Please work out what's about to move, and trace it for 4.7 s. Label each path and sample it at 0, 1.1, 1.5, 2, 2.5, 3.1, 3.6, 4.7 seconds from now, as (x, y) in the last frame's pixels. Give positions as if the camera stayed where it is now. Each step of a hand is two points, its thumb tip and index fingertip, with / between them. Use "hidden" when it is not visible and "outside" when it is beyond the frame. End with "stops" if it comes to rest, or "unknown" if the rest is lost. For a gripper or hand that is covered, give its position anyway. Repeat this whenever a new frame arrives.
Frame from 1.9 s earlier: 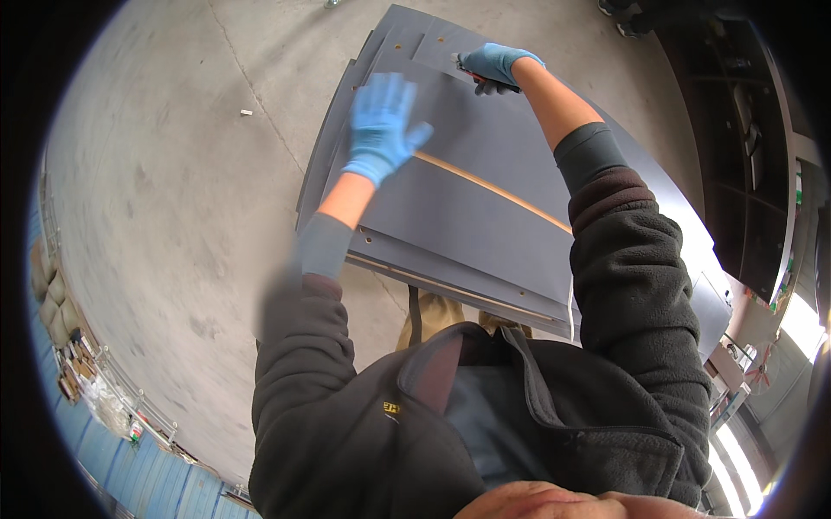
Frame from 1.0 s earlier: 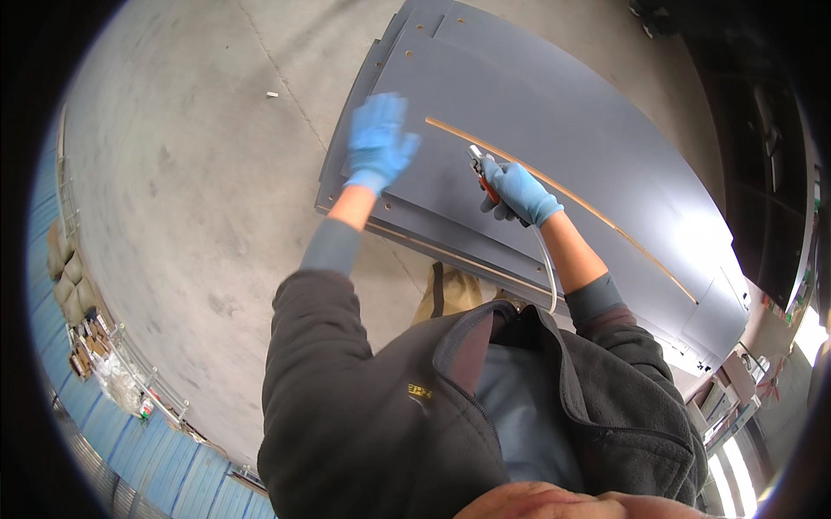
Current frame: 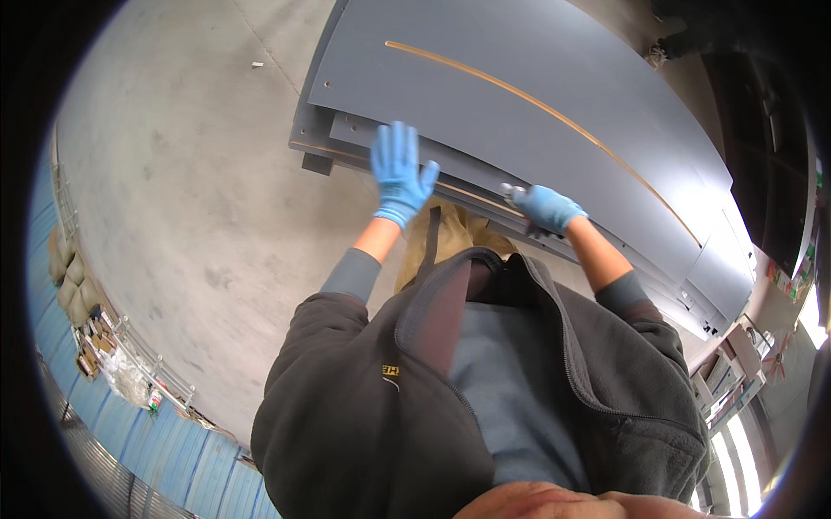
air blow gun with orange trigger and hose: (522, 201) (629, 315) (615, 364) (600, 366) (643, 363) (713, 320) (714, 297) (725, 333)
left hand: (433, 164)/(410, 130) (611, 224)/(623, 234) (634, 341)/(621, 355) (620, 321)/(603, 313) (644, 323)/(639, 308) (679, 251)/(682, 231) (690, 252)/(704, 231) unknown
right hand: (512, 189)/(525, 219) (625, 324)/(614, 320) (616, 363)/(614, 357) (602, 367)/(596, 362) (654, 363)/(638, 357) (720, 316)/(711, 318) (720, 292)/(711, 296) (730, 331)/(723, 329)

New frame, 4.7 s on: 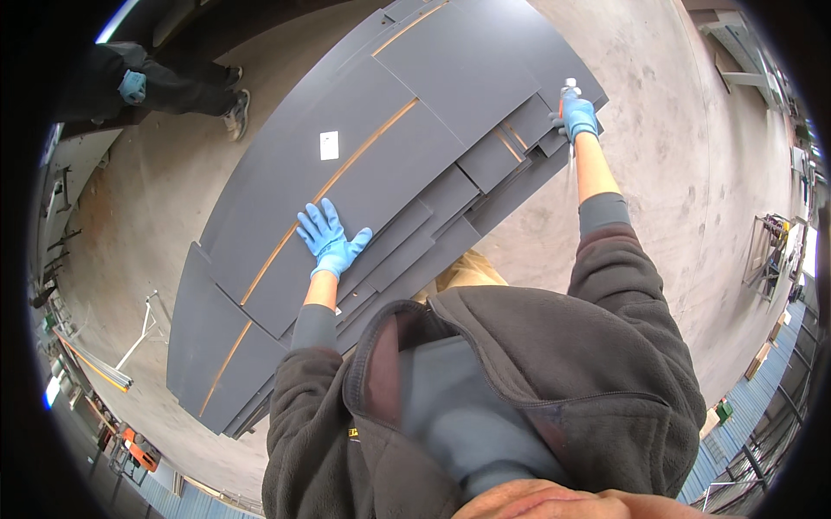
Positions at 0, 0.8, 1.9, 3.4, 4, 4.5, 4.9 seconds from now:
air blow gun with orange trigger and hose: (569, 101) (580, 120) (504, 281) (466, 282) (510, 228) (515, 227) (516, 187)
plain gray rectangular panel: (552, 52) (552, 52) (552, 52) (552, 52) (552, 52) (535, 54) (527, 53)
right hand: (568, 87)/(557, 106) (589, 109)/(564, 117) (500, 287)/(500, 289) (481, 299)/(468, 284) (545, 135)/(546, 126) (566, 91)/(580, 76) (570, 78)/(574, 80)

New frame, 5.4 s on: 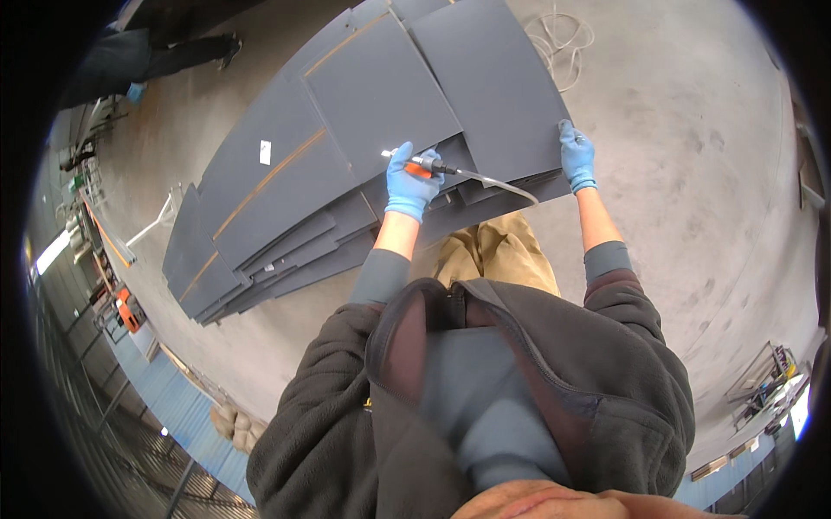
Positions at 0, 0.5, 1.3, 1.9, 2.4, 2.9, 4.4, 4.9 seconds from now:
air blow gun with orange trigger and hose: (418, 163) (419, 170) (418, 174) (418, 176) (414, 181) (391, 207) (419, 219) (410, 227)
plain gray rectangular panel: (491, 88) (487, 97) (438, 155) (441, 158) (443, 159) (420, 178) stops
narrow gray panel with groove and white label: hidden hidden (488, 89) (488, 89) (488, 89) (488, 89) (475, 76) (457, 90)
left hand: (406, 144)/(419, 150) (404, 148)/(415, 150) (409, 154)/(425, 148) (409, 155)/(426, 156) (412, 153)/(437, 158) (392, 187)/(408, 179) (420, 199)/(428, 194) (409, 208)/(416, 205)
right hand: (561, 121)/(557, 140) (552, 131)/(547, 147) (427, 168)/(442, 154) (443, 168)/(454, 159) (458, 182)/(462, 174) (556, 119)/(576, 112) (514, 97)/(527, 101) (502, 112)/(508, 120)

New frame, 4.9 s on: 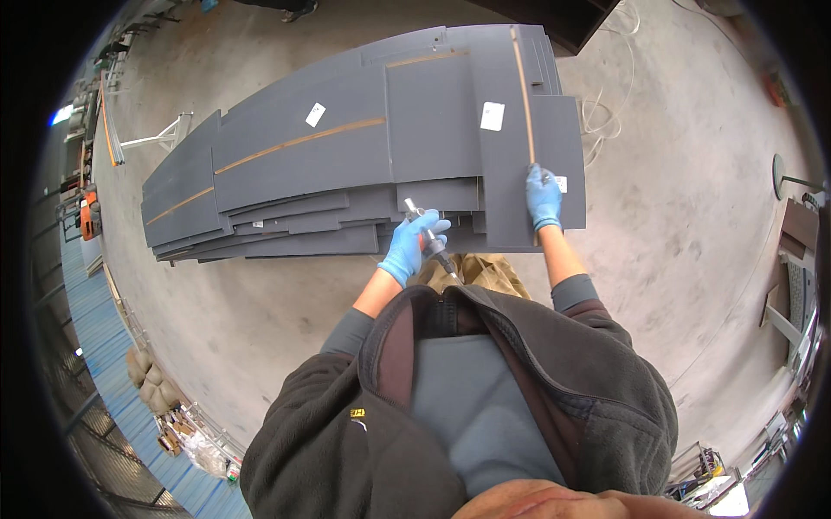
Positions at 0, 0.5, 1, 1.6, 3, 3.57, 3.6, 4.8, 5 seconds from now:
air blow gun with orange trigger and hose: (425, 230) (404, 236) (429, 224) (477, 220) (448, 230) (454, 226) (454, 225) (360, 262) (367, 261)
narrow gray panel with groove and white label: (504, 134) (548, 137) (523, 140) (522, 143) (535, 138) (525, 140) (526, 140) (534, 130) (534, 130)
left hand: (432, 212)/(435, 213) (413, 218)/(416, 219) (439, 210)/(441, 210) (495, 217)/(487, 211) (464, 224)/(458, 217) (471, 223)/(465, 217) (473, 224)/(466, 216) (354, 262)/(353, 245) (360, 261)/(366, 243)
right hand: (532, 165)/(532, 173) (568, 169)/(564, 178) (548, 167)/(551, 177) (572, 167)/(576, 177) (549, 159)/(574, 152) (530, 166)/(557, 154) (530, 166)/(556, 154) (354, 268)/(353, 276) (361, 248)/(363, 270)

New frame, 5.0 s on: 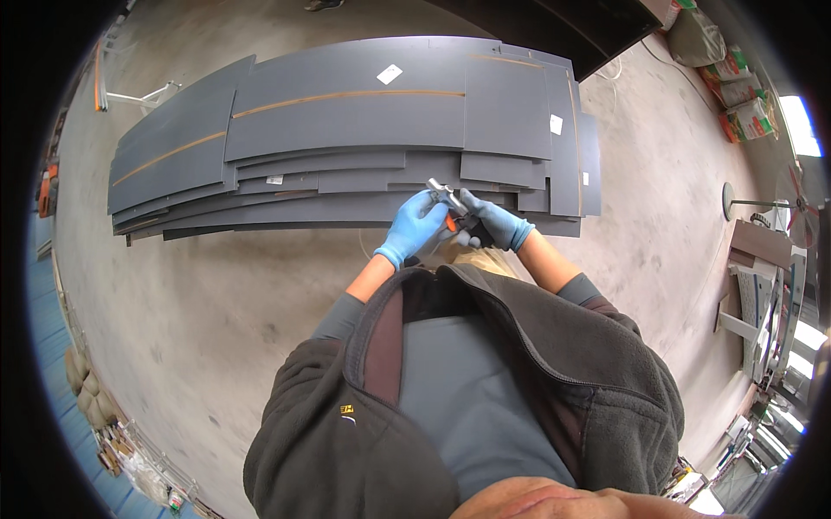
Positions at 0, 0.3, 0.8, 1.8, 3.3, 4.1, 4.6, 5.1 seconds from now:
air blow gun with orange trigger and hose: (452, 208) (525, 153) (526, 130) (347, 221) (222, 170) (183, 180) (157, 192) (134, 182)
left hand: (443, 207)/(444, 195) (420, 160)/(402, 137) (405, 158)/(388, 124) (313, 242)/(304, 237) (247, 338)/(252, 343) (206, 290)/(212, 292) (178, 259)/(185, 260) (158, 266)/(164, 270)
right hand: (463, 186)/(443, 218) (528, 139)/(517, 160) (523, 120)/(514, 135) (347, 209)/(345, 220) (217, 172)/(224, 180) (174, 178)/(189, 185) (151, 190)/(161, 198) (129, 186)/(138, 191)

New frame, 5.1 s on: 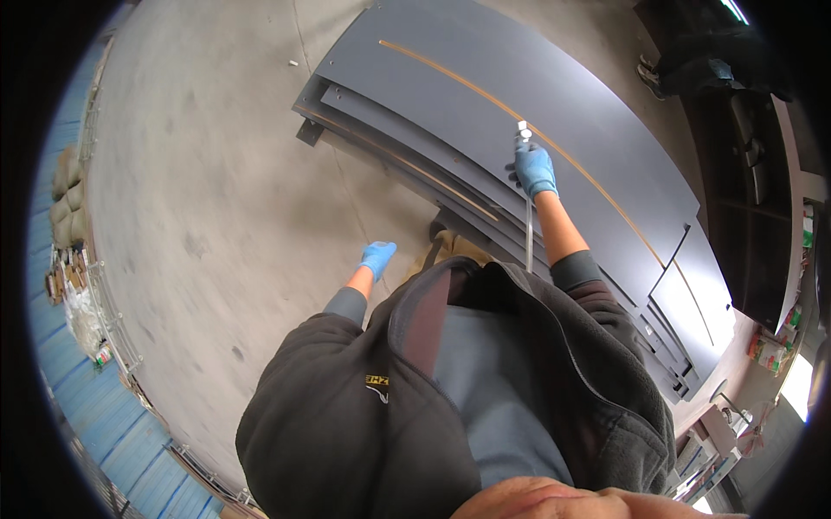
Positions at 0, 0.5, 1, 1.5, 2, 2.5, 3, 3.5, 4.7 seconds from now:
air blow gun with orange trigger and hose: (523, 143) (450, 127) (370, 77) (451, 164) (473, 203) (494, 257) (472, 250) (459, 264) hidden
left hand: (395, 243)/(390, 245) (375, 178)/(371, 177) (334, 100)/(335, 104) (337, 97)/(327, 97) (415, 136)/(423, 98) (445, 159)/(462, 122) (440, 162)/(465, 125) (440, 163)/(466, 127) (404, 142)/(410, 108)
right hand: (512, 138)/(507, 155) (442, 113)/(451, 133) (359, 77)/(375, 91) (439, 162)/(440, 170) (464, 201)/(465, 210) (486, 255)/(483, 262) (464, 248)/(462, 256) (451, 263)/(449, 270) (459, 255)/(466, 264)

